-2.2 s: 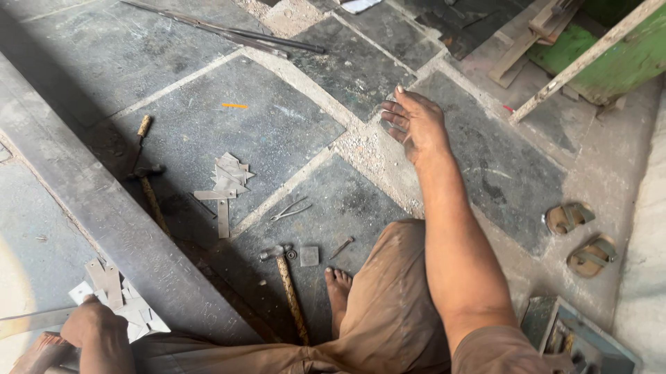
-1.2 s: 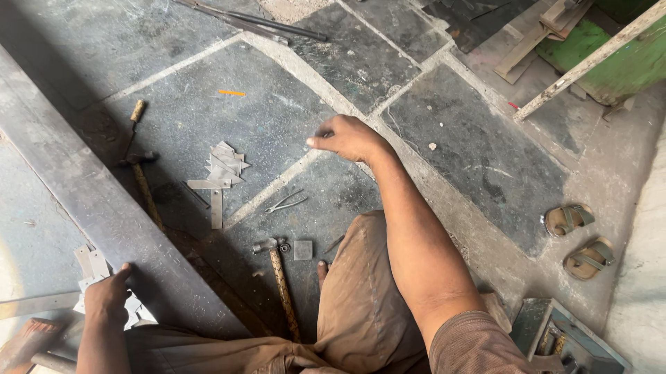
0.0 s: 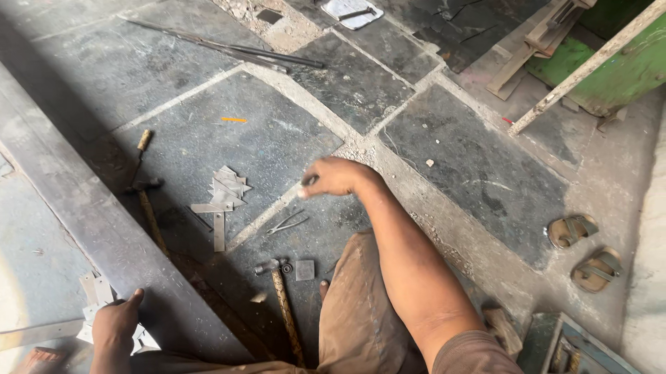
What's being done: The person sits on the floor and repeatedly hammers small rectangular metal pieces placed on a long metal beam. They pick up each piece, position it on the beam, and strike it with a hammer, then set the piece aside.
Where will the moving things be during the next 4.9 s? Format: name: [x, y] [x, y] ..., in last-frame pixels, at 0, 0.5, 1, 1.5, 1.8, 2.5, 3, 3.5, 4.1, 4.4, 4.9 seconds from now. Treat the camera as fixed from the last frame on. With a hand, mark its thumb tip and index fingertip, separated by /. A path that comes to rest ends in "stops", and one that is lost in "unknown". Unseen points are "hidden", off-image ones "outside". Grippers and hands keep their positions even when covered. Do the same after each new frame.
left hand: [142, 289]/[132, 307] [153, 290]/[136, 311] [158, 286]/[123, 291] [163, 298]/[123, 291] [159, 296]/[119, 294] [153, 270]/[129, 282] [134, 277]/[126, 285] [135, 281]/[120, 288] [149, 283]/[121, 295] [156, 290]/[130, 308] [157, 286]/[129, 307]
right hand: [302, 192]/[306, 173] [295, 175]/[314, 165] [319, 107]/[354, 70] [290, 186]/[301, 172] [284, 185]/[291, 163] [289, 185]/[293, 161] [286, 191]/[291, 167] [289, 189]/[294, 167] [292, 185]/[307, 167] [299, 187]/[327, 182] [306, 180]/[334, 182]

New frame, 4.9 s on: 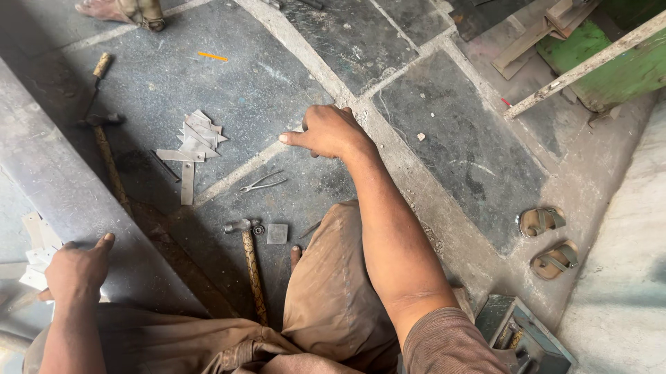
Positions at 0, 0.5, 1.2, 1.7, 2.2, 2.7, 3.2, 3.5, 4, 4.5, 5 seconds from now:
ball-peen hammer with patterned yellow handle: [253, 268] [253, 268] [253, 268] [253, 268] [253, 268] [253, 268] [253, 268] [253, 268] [238, 259] [233, 250] [227, 240]
small rectangular metal strip with a hole: [187, 183] [187, 183] [187, 183] [187, 183] [187, 183] [192, 184] [176, 202] [125, 225] [139, 229] [134, 225] [117, 219]
left hand: [113, 235]/[82, 253] [109, 227]/[77, 240] [107, 215]/[69, 225] unknown
right hand: [283, 141]/[314, 147] [275, 146]/[293, 126] [282, 131]/[308, 118] [352, 55]/[409, 15] unknown

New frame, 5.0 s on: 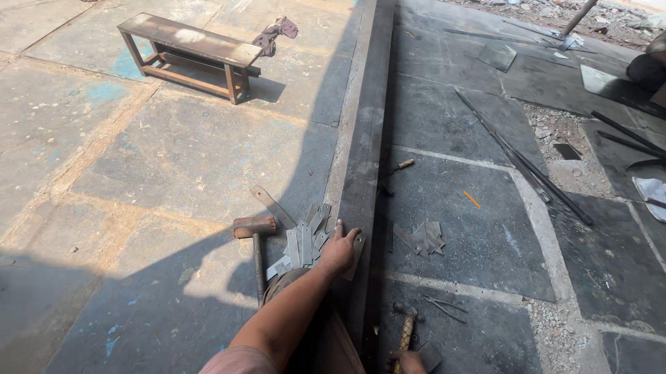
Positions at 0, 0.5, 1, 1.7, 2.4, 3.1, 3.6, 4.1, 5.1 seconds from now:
ball-peen hammer with patterned yellow handle: [406, 337] [420, 289] [376, 252] [389, 238] [387, 244] [386, 353] [389, 349] [376, 360] [380, 360]
small rectangular metal strip with a hole: [405, 237] [405, 237] [405, 237] [405, 237] [405, 237] [405, 237] [405, 237] [405, 237] [412, 275]
left hand: [353, 245]/[360, 230] [357, 264]/[328, 235] [354, 272]/[333, 273] [355, 273]/[336, 276] [355, 269]/[336, 274] [305, 229]/[302, 233] [372, 238]/[385, 239] [352, 258]/[317, 246] [348, 266]/[318, 260]
right hand: [385, 342]/[383, 347] [415, 287]/[414, 293] [378, 268]/[391, 248] [388, 266]/[402, 246] [381, 270]/[395, 258] [385, 330]/[388, 347] [376, 319]/[396, 336] [378, 326]/[398, 329] [404, 280]/[413, 279]

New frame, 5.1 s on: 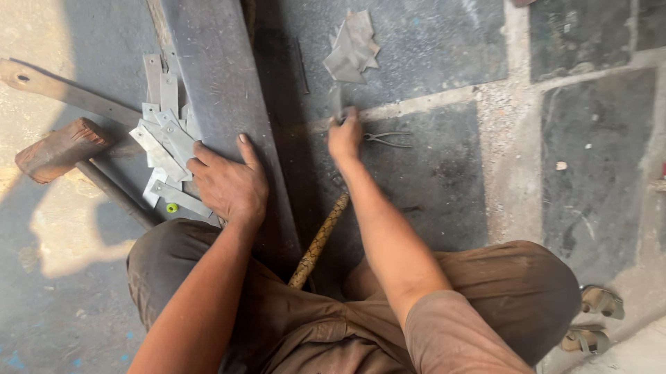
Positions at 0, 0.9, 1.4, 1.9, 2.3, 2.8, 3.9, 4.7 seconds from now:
ball-peen hammer with patterned yellow handle: [324, 235] [329, 227] [373, 203] [287, 156] [283, 165] [282, 174] [302, 169] [334, 192]
small rectangular metal strip with a hole: [338, 104] [225, 151] [244, 158] [244, 159] [242, 165] [242, 163] [239, 161] hidden
left hand: [243, 139]/[195, 146] [225, 138]/[224, 135] [258, 143]/[233, 152] [258, 149]/[233, 164] [257, 153]/[235, 168] [257, 150]/[234, 168] [241, 148]/[217, 156] [239, 121]/[219, 126]
right hand: [329, 109]/[341, 104] [310, 201]/[312, 199] [347, 214]/[380, 162] [302, 193]/[315, 153] [295, 183]/[303, 146] [291, 192]/[299, 153] [300, 194]/[310, 181] [313, 223]/[310, 216]

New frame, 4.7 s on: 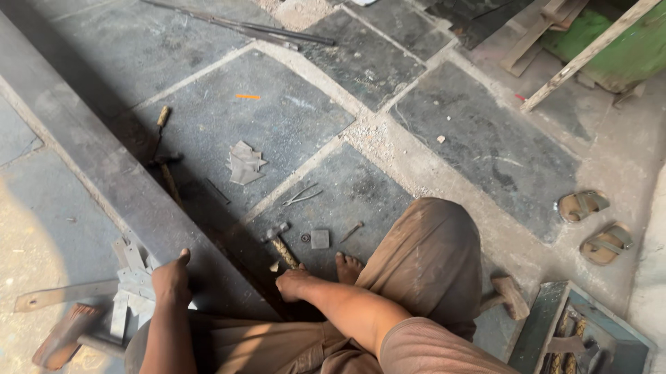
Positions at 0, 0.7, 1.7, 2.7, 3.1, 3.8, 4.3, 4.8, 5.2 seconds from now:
left hand: [187, 248]/[179, 264] [177, 243]/[174, 250] [178, 241]/[174, 247] [181, 242]/[181, 251] [200, 250]/[148, 277] [214, 277]/[158, 303] [212, 280]/[158, 304] [215, 281]/[207, 296] outside
right hand: [286, 292]/[284, 290] [295, 254]/[303, 250] [300, 261]/[305, 260] [296, 278]/[302, 272] [269, 275]/[275, 269] [278, 289]/[298, 263] [281, 212]/[284, 199] [304, 291]/[304, 284] [295, 262]/[303, 258]

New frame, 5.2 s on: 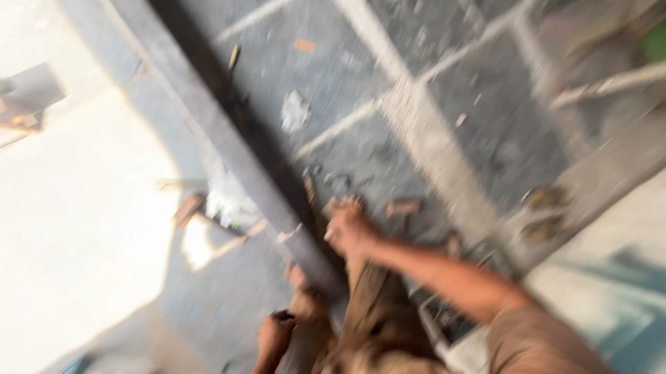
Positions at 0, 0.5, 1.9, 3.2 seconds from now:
left hand: [294, 315]/[291, 313] outside/[235, 366] [292, 344]/[261, 331] [367, 213]/[369, 209]
right hand: [324, 244]/[328, 239] [331, 273]/[334, 230] [298, 220]/[298, 220] [451, 236]/[454, 237]

